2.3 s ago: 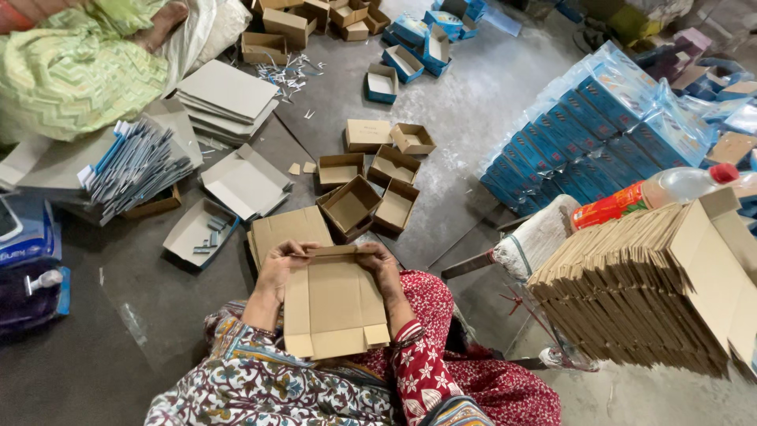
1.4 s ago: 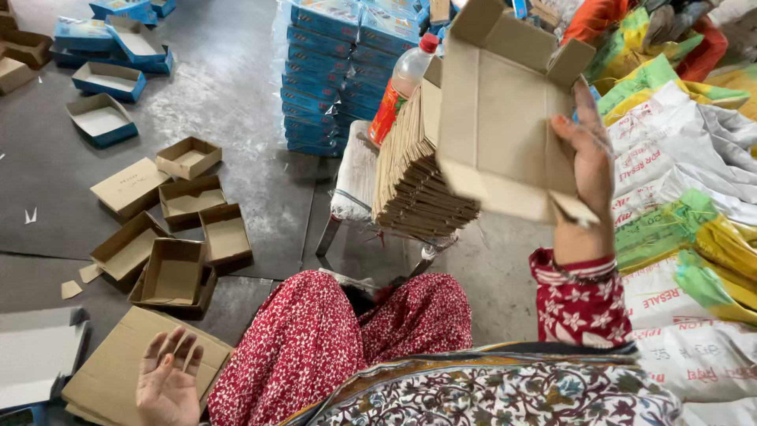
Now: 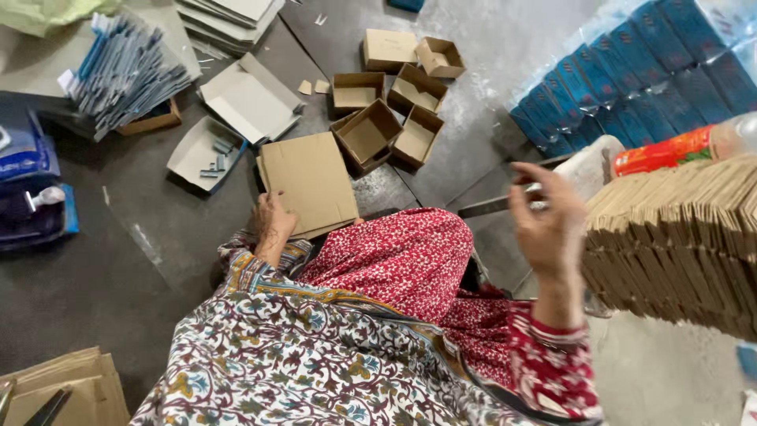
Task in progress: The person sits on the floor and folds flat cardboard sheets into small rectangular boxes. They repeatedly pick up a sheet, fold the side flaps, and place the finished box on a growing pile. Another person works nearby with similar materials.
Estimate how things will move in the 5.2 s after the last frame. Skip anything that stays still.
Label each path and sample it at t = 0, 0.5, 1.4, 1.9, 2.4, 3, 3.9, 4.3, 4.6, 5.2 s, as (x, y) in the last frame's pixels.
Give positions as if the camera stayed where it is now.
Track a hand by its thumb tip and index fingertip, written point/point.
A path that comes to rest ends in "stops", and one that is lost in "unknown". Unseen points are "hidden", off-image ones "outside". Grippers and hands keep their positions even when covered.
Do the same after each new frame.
brown cardboard box blank: (307, 183) (310, 174) (316, 173) (330, 182) (399, 164) (340, 203) (358, 219) (362, 231) (357, 224) (332, 136)
left hand: (296, 207)/(282, 183) (302, 198)/(287, 172) (294, 185)/(271, 166) (308, 175)/(306, 161) (367, 193)/(373, 157) (316, 174)/(317, 140) (334, 170)/(334, 147) (339, 185)/(338, 180) (324, 170)/(327, 151) (297, 153)/(293, 138)
right hand: (517, 189)/(520, 167) (334, 214)/(332, 180) (349, 195)/(352, 164) (353, 191)/(353, 175) (393, 167)/(391, 158) (376, 194)/(369, 170) (390, 185)/(394, 182) (389, 186)/(393, 181) (394, 182)/(385, 177) (361, 214)/(353, 199)

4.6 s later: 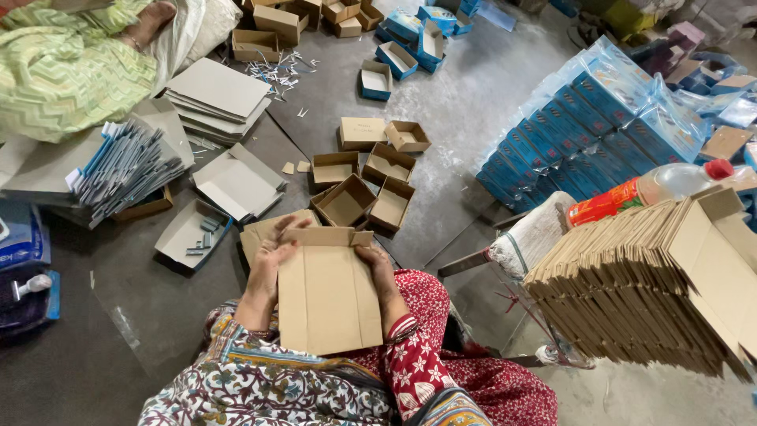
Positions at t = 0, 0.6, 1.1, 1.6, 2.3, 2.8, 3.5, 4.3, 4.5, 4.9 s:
brown cardboard box blank: (328, 291) (300, 210) (328, 288) (328, 290) (332, 300) (395, 291) (686, 274) (700, 276) stops
left hand: (292, 241)/(295, 223) (267, 227)/(264, 214) (307, 262)/(298, 251) (306, 248)/(304, 227) (309, 257)/(306, 244) (290, 249)/(293, 220) (306, 242)/(313, 225) (283, 277)/(261, 254) (284, 276)/(261, 252) (287, 276)/(267, 251)
right hand: (363, 248)/(354, 244) (331, 281)/(323, 267) (361, 252)/(358, 229) (360, 253)/(359, 246) (357, 250)/(355, 237) (454, 305)/(469, 265) (722, 323)/(749, 308) (372, 257)/(368, 241) (307, 270)/(306, 243) (309, 289)/(311, 252)

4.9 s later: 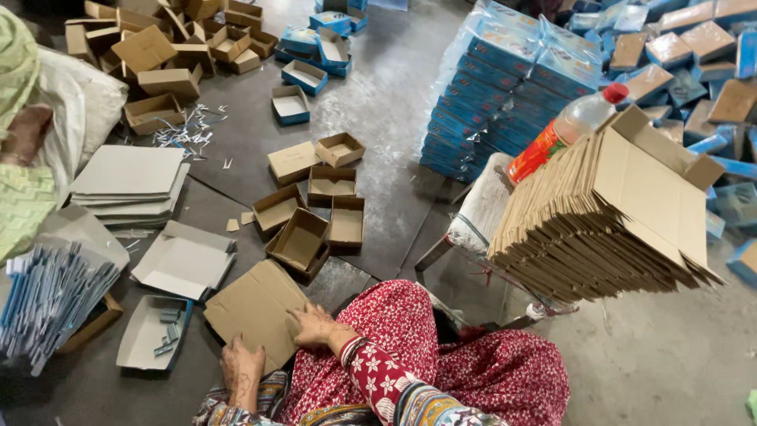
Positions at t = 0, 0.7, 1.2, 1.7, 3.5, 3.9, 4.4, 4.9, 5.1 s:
brown cardboard box blank: (259, 312) (259, 312) (257, 316) (243, 299) (269, 313) (301, 340) (314, 339) (319, 347) (315, 347)
left hand: (267, 339)/(237, 322) (270, 330)/(248, 320) (263, 336)/(246, 330) (227, 324)/(199, 314) unknown
right hand: (293, 345)/(282, 305) (284, 345)/(284, 313) (284, 342)/(285, 314) (283, 296)/(290, 277) (301, 308)/(290, 300) (326, 300)/(317, 280) (332, 291)/(324, 284) (329, 292)/(322, 280) (324, 294)/(314, 281)

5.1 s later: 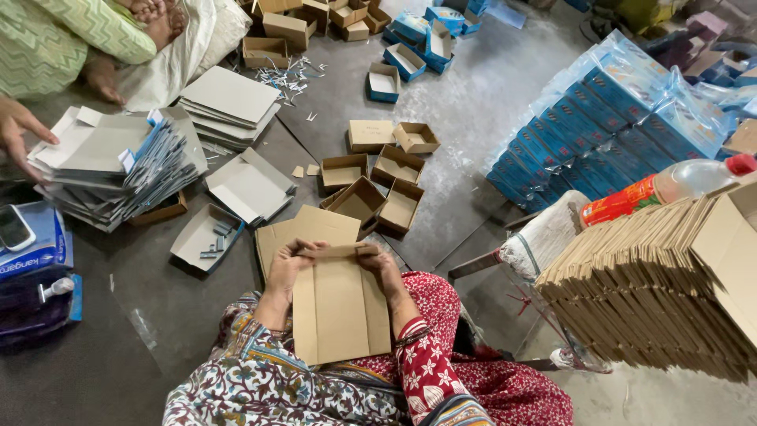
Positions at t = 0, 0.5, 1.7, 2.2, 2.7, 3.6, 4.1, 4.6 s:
brown cardboard box blank: (339, 303) (339, 214) (335, 288) (344, 294) (337, 300) outside (724, 287) (731, 282)
left hand: (313, 253)/(315, 242) (320, 252)/(316, 231) (312, 250)/(315, 234) (317, 259)/(314, 258) (308, 258)/(302, 241) (287, 257)/(288, 239) (287, 259)/(288, 244) (276, 269)/(274, 248)
right hand: (364, 259)/(358, 244) (367, 259)/(360, 251) (370, 257)/(370, 253) (370, 255)/(372, 247) (364, 262)/(363, 240) outside outside (671, 324)/(667, 311)

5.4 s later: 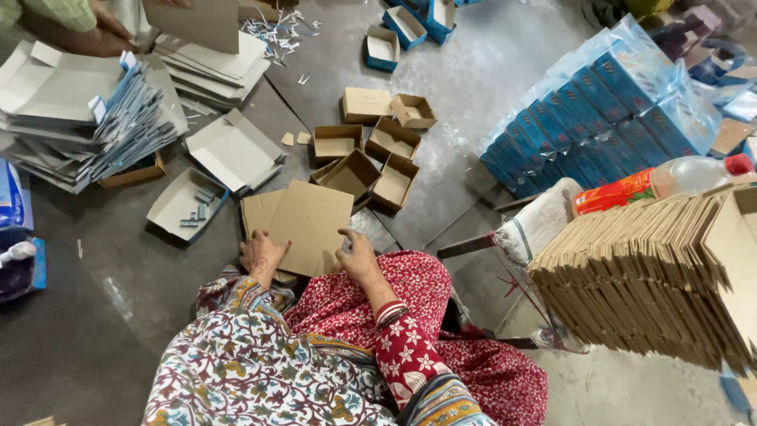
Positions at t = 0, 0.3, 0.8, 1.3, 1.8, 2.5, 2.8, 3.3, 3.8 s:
brown cardboard box blank: (309, 227) (309, 224) (342, 227) (322, 249) (325, 267) (344, 279) (340, 269) (324, 188) (341, 264)
left hand: (295, 239)/(265, 226) (291, 224)/(282, 216) (319, 239)/(316, 216) (295, 219)/(294, 216) (304, 224)/(304, 220) (312, 231)/(315, 228) (303, 217)/(310, 200) (292, 205)/(295, 197) (317, 233)/(317, 225)
right hand: (338, 249)/(340, 228) (336, 250)/(343, 224) (359, 231)/(367, 215) (348, 243)/(350, 223) (358, 244)/(362, 206) (364, 235)/(365, 228) (368, 233)/(363, 226) (343, 262)/(338, 245) (372, 238)/(376, 212)

